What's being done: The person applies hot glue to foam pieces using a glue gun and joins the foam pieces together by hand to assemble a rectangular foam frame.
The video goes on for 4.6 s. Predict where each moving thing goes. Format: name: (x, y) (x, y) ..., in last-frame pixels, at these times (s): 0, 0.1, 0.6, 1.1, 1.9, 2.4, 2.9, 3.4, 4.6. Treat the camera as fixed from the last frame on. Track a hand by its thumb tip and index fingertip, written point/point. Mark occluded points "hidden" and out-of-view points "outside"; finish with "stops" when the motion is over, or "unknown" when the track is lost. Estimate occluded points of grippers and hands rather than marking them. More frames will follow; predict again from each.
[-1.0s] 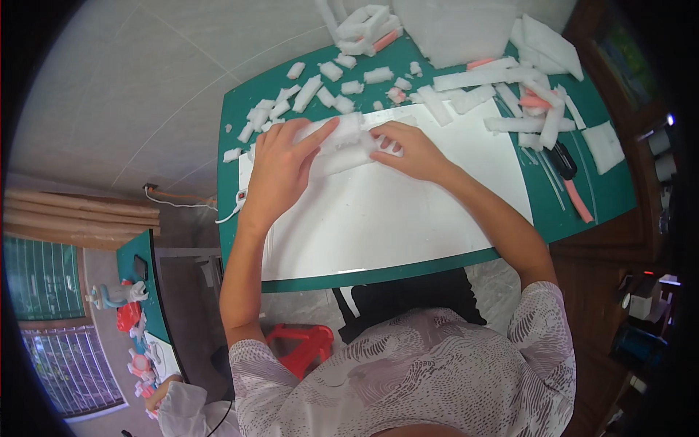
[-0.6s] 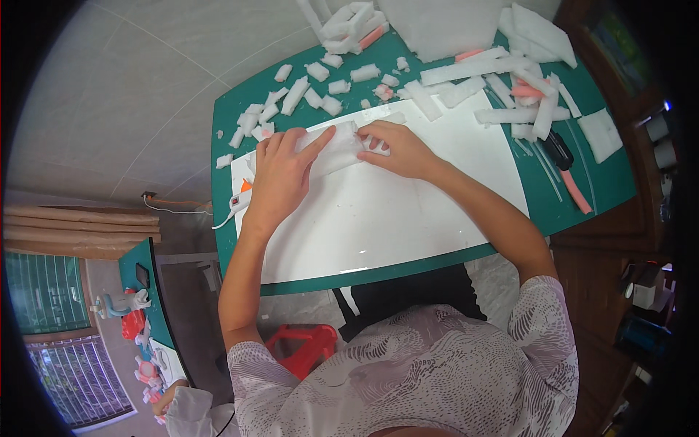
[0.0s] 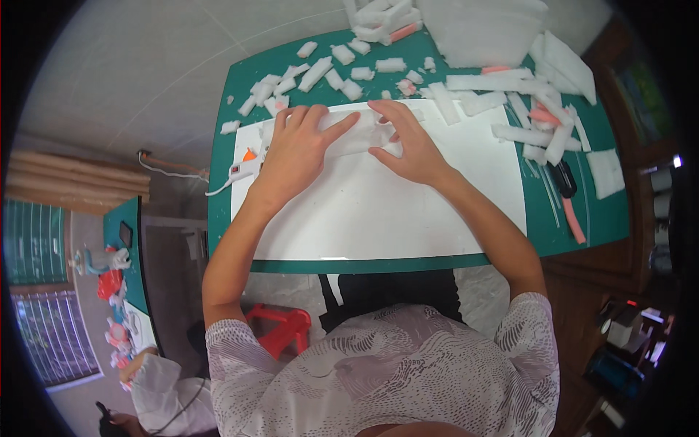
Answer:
white rectangular foam frame: (341, 133) (343, 133) (341, 135) (327, 132) (330, 133) (333, 137) stops
left hand: (313, 139)/(357, 115) (314, 137)/(357, 115) (302, 115)/(318, 89) (259, 117)/(270, 112) (273, 125)/(279, 119) (284, 136)/(287, 131) (282, 144)/(282, 138) stops

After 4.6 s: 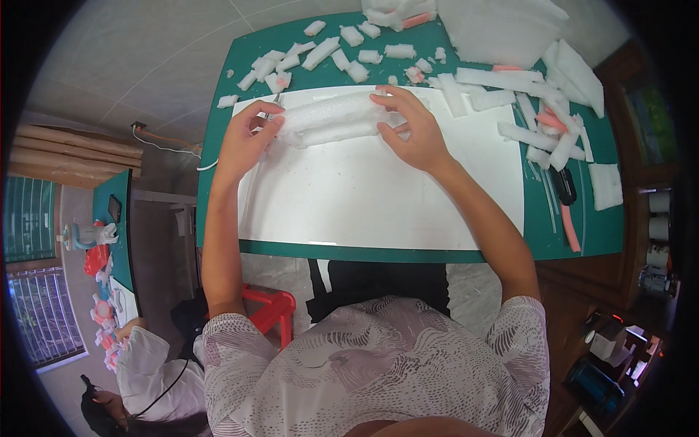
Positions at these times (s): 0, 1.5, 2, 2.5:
left hand: (281, 119)/(282, 114) (272, 107)/(278, 103) (267, 116)/(271, 99) (282, 131)/(266, 92)
right hand: (382, 125)/(372, 99) (392, 112)/(374, 93) (380, 128)/(381, 84) (386, 116)/(386, 91)

